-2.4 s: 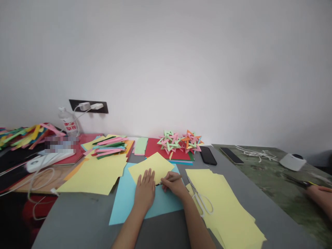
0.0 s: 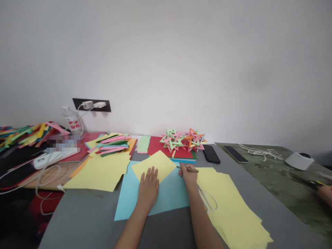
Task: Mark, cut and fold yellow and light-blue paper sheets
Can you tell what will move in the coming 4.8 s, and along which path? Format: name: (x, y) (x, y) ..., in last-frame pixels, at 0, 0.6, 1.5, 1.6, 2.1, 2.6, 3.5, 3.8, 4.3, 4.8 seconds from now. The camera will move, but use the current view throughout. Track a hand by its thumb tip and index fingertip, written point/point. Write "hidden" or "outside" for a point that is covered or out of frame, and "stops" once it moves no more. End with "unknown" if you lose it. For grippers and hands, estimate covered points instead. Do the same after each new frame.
slim craft knife: (188, 169) (177, 175) (183, 173) (184, 173) (189, 170) (193, 170) (190, 172) (189, 169) stops
yellow paper sheet: (155, 167) (155, 167) (155, 167) (155, 167) (155, 167) (155, 166) (161, 171) (164, 168) (166, 171) (166, 170)
left hand: (157, 181)/(158, 170) (155, 182)/(157, 170) (154, 182)/(156, 171) (153, 183)/(156, 171) (153, 183)/(157, 170) (154, 182)/(156, 170) (148, 171)/(150, 160) (155, 178)/(161, 171) (161, 179)/(159, 166) (160, 179)/(159, 167)
right hand: (181, 163)/(184, 169) (171, 170)/(174, 176) (176, 169)/(179, 174) (178, 167)/(181, 173) (181, 164)/(184, 169) (187, 162)/(188, 165) (189, 168)/(189, 162) (162, 168)/(159, 173) stops

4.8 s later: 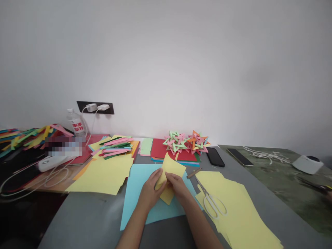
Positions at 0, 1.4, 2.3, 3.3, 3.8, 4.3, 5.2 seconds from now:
yellow paper sheet: (171, 174) (171, 174) (171, 174) (170, 175) (149, 179) (148, 192) (153, 197)
left hand: (164, 183)/(164, 170) (163, 182)/(165, 170) (164, 184)/(164, 173) (157, 177)/(160, 181) (115, 205)/(119, 209) (142, 207)/(142, 208) (148, 179)/(153, 169)
right hand: (167, 173)/(164, 179) (167, 173)/(166, 181) (166, 172)/(166, 181) (165, 174)/(165, 179) (187, 182)/(191, 185) (177, 173)/(179, 178) (181, 178)/(183, 182)

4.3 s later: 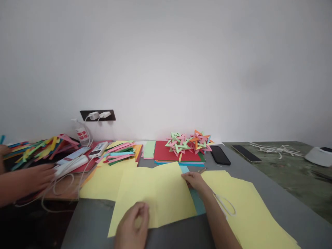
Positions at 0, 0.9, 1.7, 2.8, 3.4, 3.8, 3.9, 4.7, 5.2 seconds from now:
yellow paper sheet: (153, 196) (159, 200) (159, 199) (159, 199) (159, 201) (159, 201) (158, 202) (159, 201) (161, 186)
left hand: (146, 212)/(147, 212) (152, 182)/(157, 172) (151, 183)/(157, 173) (152, 182)/(157, 172) (154, 189)/(156, 176) unknown
right hand: (181, 174)/(184, 179) (186, 179)/(188, 183) (187, 181)/(190, 184) (186, 181)/(192, 187) (187, 185)/(192, 190) (187, 185)/(191, 190) (187, 186)/(192, 190) (185, 191)/(192, 197) (188, 179)/(192, 187)

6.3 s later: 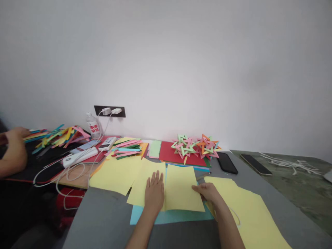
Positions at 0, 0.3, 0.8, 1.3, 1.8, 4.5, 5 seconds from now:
yellow paper sheet: (148, 183) (148, 182) (148, 183) (148, 183) (148, 184) (117, 175) (139, 198)
yellow paper half-sheet: (183, 188) (182, 189) (182, 189) (181, 188) (187, 189) (267, 246) (267, 246)
right hand: (192, 186)/(199, 193) (192, 191)/(201, 202) (195, 197)/(198, 207) (196, 196)/(197, 196) (201, 202)/(204, 192) unknown

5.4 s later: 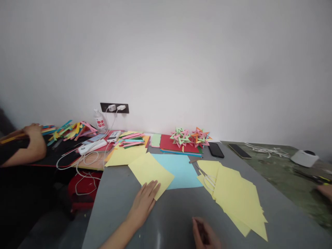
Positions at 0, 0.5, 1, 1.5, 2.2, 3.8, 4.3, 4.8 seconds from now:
yellow paper sheet: (151, 174) (152, 175) (167, 193) (169, 197) (170, 197) (234, 189) stops
small stack of yellow paper: (123, 156) (123, 156) (123, 156) (123, 156) (123, 156) (123, 156) (127, 151) (137, 152)
left hand: (153, 198)/(162, 186) (148, 194)/(153, 183) (155, 219)/(164, 209) (157, 226)/(166, 218) (158, 227)/(166, 216) (134, 167)/(136, 160) (138, 159)/(140, 157) (144, 163)/(149, 159)

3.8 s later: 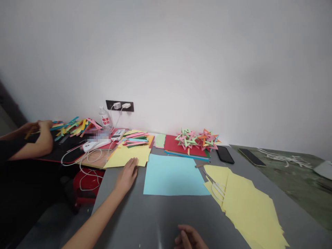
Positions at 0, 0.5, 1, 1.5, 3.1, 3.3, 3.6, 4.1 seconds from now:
small stack of yellow paper: (127, 156) (130, 151) (140, 151) (167, 151) (137, 142) (132, 143) (133, 145) (147, 141)
left hand: (136, 168)/(138, 160) (141, 159)/(143, 157) (147, 165)/(152, 160) (142, 163)/(141, 155) (140, 150)/(141, 152) (142, 153)/(143, 153) (139, 164)/(142, 158) (150, 163)/(149, 159)

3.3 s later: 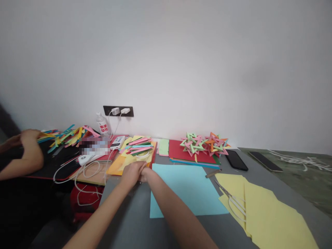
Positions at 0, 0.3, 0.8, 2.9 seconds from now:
small stack of yellow paper: (136, 160) (138, 162) (156, 159) (156, 159)
left hand: (146, 165)/(147, 165) (144, 178)/(147, 170) (156, 177)/(155, 171) unknown
right hand: (131, 165)/(129, 166) (150, 202)/(150, 182) (170, 206)/(168, 193) (188, 171)/(188, 166)

